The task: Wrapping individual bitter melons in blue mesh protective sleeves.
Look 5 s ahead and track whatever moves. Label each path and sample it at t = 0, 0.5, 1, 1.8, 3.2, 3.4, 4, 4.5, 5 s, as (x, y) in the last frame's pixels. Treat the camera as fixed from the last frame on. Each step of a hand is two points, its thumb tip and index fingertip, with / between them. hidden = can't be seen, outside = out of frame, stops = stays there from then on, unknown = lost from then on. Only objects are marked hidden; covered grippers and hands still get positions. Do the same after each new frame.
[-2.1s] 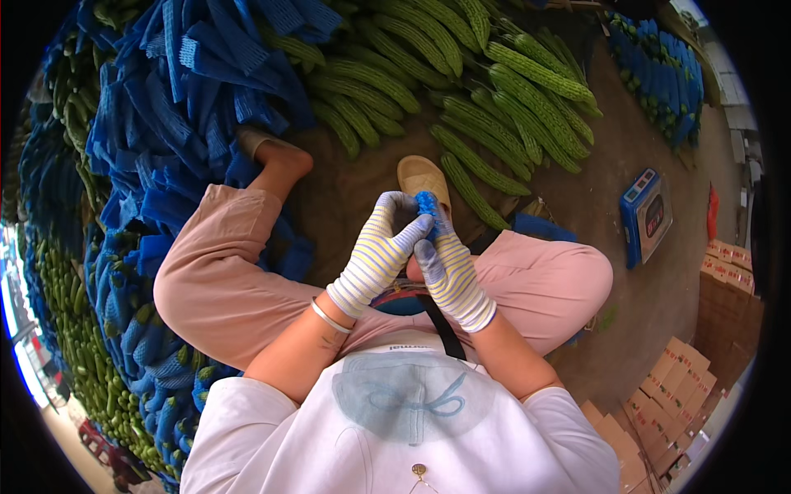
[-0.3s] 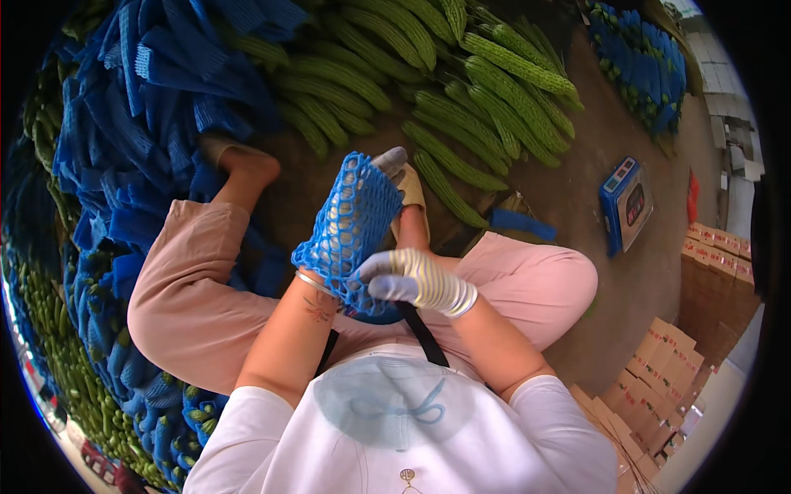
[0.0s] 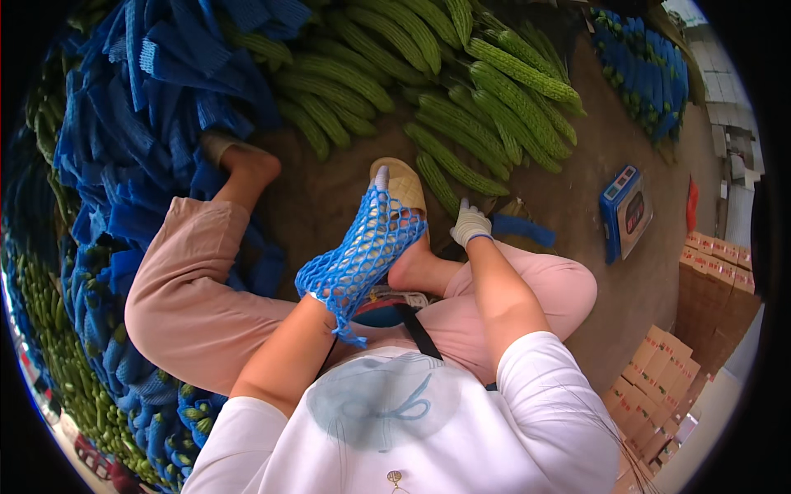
blue mesh sleeve: (362, 253) (369, 280) (333, 266) (343, 235) (573, 287) (538, 305) (538, 313) (538, 313) (548, 311)
green bitter melon: (439, 186) (384, 164) (358, 203) (355, 202) (575, 287) (539, 303) (538, 311) (538, 311) (546, 305)
left hand: (408, 208)/(392, 176) (429, 262)/(390, 204) (360, 210)/(367, 202) (370, 216)/(377, 201) (293, 180)/(309, 150) (275, 170)/(297, 140) (275, 161)/(292, 120) (299, 162)/(312, 127) (309, 170)/(322, 139)
right hand: (455, 228)/(467, 201) (409, 201)/(391, 193) (358, 264)/(349, 256) (377, 172)/(375, 171) (567, 311)/(581, 301) (522, 318)/(540, 306) (467, 261)/(475, 248) (494, 301)/(500, 281) (506, 308)/(512, 294)

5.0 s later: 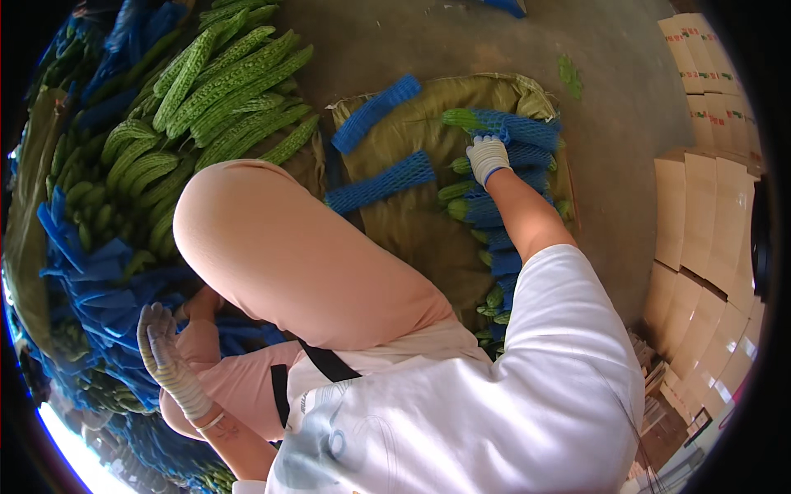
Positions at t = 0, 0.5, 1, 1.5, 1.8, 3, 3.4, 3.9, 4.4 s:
blue mesh sleeve: (515, 128) (510, 106) (510, 106) hidden hidden hidden hidden hidden hidden
green bitter melon: (504, 127) (506, 106) (506, 106) hidden hidden hidden hidden hidden hidden
blue mesh sleeve: hidden hidden hidden hidden hidden hidden hidden (127, 269) (151, 266)
blue mesh sleeve: hidden hidden hidden hidden hidden hidden hidden (134, 264) (151, 242)
left hand: (149, 332)/(146, 310) (152, 323)/(149, 300) (163, 323)/(158, 301) (194, 270)/(188, 269) (157, 288)/(149, 292) (135, 316)/(127, 307) (145, 290)/(143, 285) (127, 272)/(125, 263) (128, 265)/(135, 243)
right hand: (478, 172)/(471, 153) (459, 206)/(448, 187) (437, 136)/(443, 119) (402, 1)/outside (234, 117)/(215, 113) (131, 341)/(121, 328) (193, 265)/(188, 255) (162, 275)/(136, 259) (157, 260)/(153, 244)

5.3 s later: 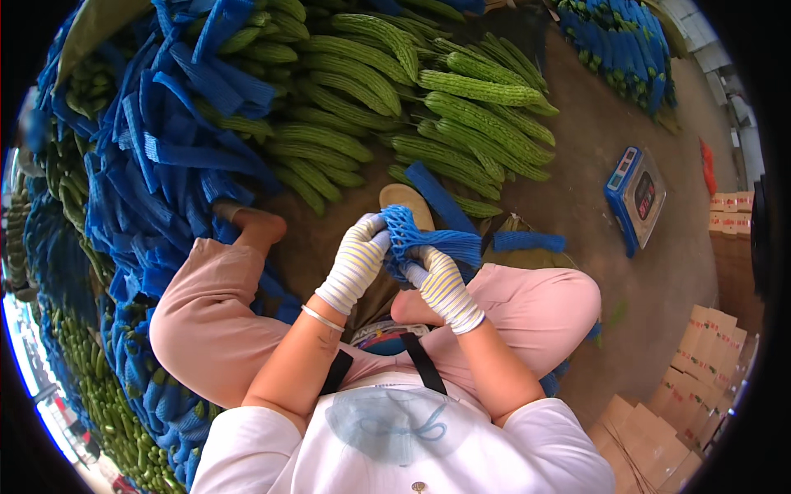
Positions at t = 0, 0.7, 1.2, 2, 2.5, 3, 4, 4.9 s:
blue mesh sleeve: (423, 241) (432, 246) (386, 212) (397, 265) (347, 302) (399, 243) (566, 335) hidden
green bitter melon: (482, 89) (482, 89) (482, 89) (467, 109) (412, 229) (402, 238) (567, 335) hidden
left hand: (397, 236)/(403, 230) (408, 240)/(415, 230) (422, 212)/(430, 195) (451, 254)/(445, 226) (392, 272)/(391, 250) (382, 266)/(388, 245) (325, 245)/(343, 219) (382, 240)/(378, 220)
right hand: (407, 261)/(402, 253) (402, 273)/(399, 266) (374, 287)/(368, 282) (510, 151)/(514, 123) (397, 263)/(389, 260) (420, 196)/(424, 198) (565, 347)/(574, 329) (426, 204)/(426, 193)

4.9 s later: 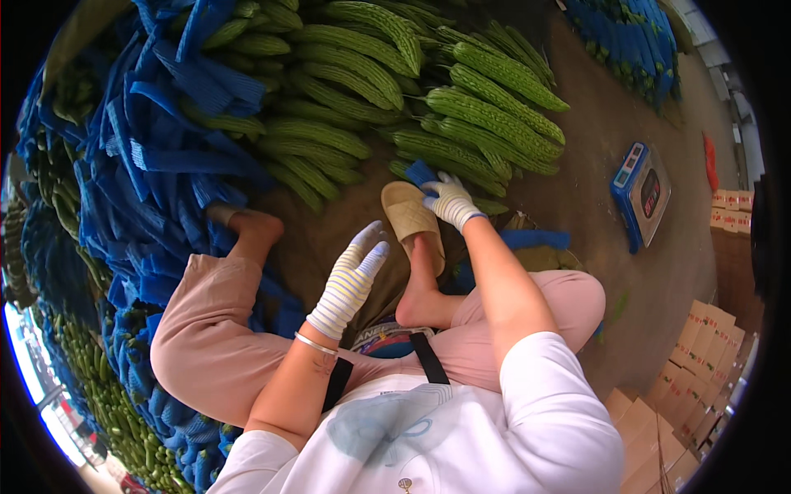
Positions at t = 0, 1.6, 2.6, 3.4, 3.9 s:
blue mesh sleeve: (435, 188) (407, 236) (377, 271) (353, 294) (417, 183)
green bitter melon: (496, 121) (496, 121) (487, 119) (425, 182) (413, 190)
left hand: (380, 247)/(375, 224) (363, 244)/(369, 217) (420, 216)/(405, 176) (414, 271)/(401, 220) (397, 250)/(394, 208)
right hand: (424, 200)/(424, 189) (385, 286)/(386, 277) (530, 155)/(541, 136) (398, 273)/(388, 266) (437, 114)/(444, 119)

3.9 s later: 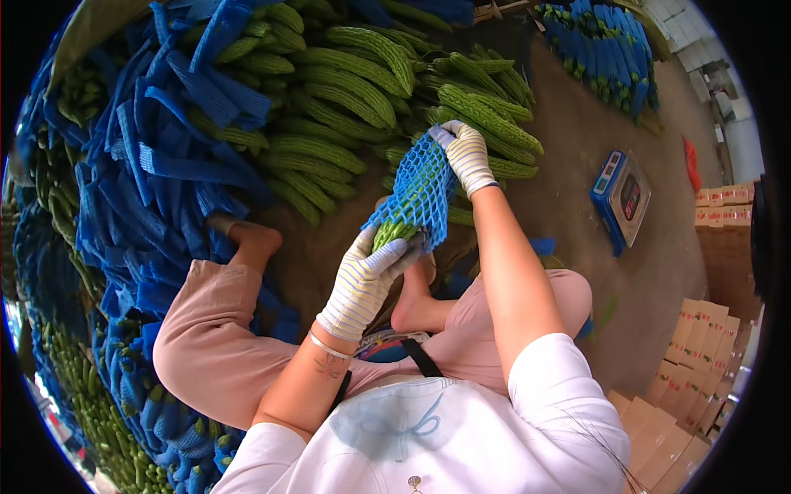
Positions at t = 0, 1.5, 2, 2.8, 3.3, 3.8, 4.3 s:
blue mesh sleeve: (417, 191) (619, 302) (556, 333) hidden hidden hidden hidden
green bitter melon: (412, 201) (631, 290) (556, 331) hidden hidden hidden hidden
blue mesh sleeve: (534, 246) (534, 246) (534, 246) (534, 246) (528, 247) (414, 250) (407, 244)
green bitter melon: (488, 191) (488, 191) (488, 191) (474, 203) stops
left hand: (402, 247)/(397, 212) (277, 207)/(283, 184) (303, 222)/(308, 201) (363, 234)/(366, 223) (373, 227)/(376, 216) (419, 256)/(415, 240) (436, 284)/(447, 268)
right hand: (433, 132)/(440, 136) (635, 320)/(618, 280) (552, 346)/(564, 326) (448, 212)/(450, 199) (489, 244)/(496, 242) (415, 258)/(419, 242) (427, 238)/(423, 239)

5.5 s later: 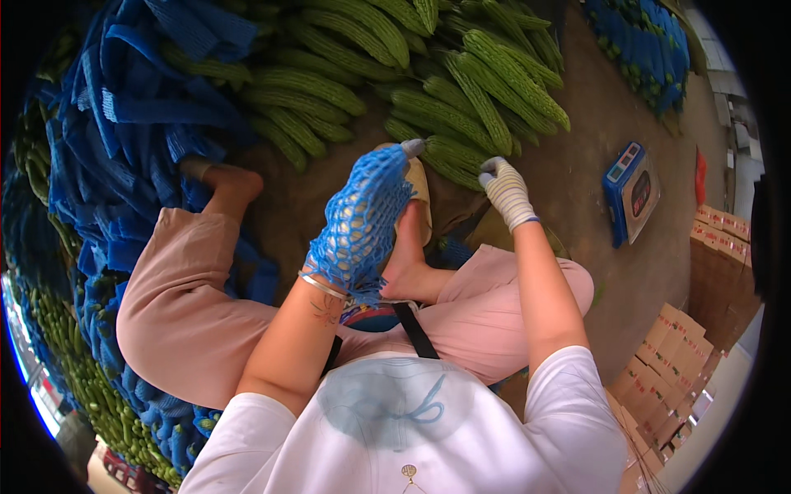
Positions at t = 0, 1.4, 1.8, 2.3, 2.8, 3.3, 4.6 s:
blue mesh sleeve: (362, 222) (362, 160) (400, 186) (595, 297) (523, 324) hidden hidden
green bitter melon: (467, 158) (352, 178) (405, 203) (612, 299) (527, 326) hidden hidden
blue mesh sleeve: (454, 252) hidden hidden hidden hidden hidden (385, 229)
left hand: (417, 193)/(415, 160) (322, 202)/(329, 180) (369, 222)/(385, 214) (321, 214)/(335, 185) (316, 219)/(326, 192) (325, 197)/(325, 178) (342, 217)/(356, 212)
right hand: (479, 182)/(481, 173) (373, 123)/(383, 122) (413, 175)/(387, 182) (586, 322)/(606, 300) (534, 338)/(547, 325) (440, 119)/(434, 89) (406, 222)/(399, 210)

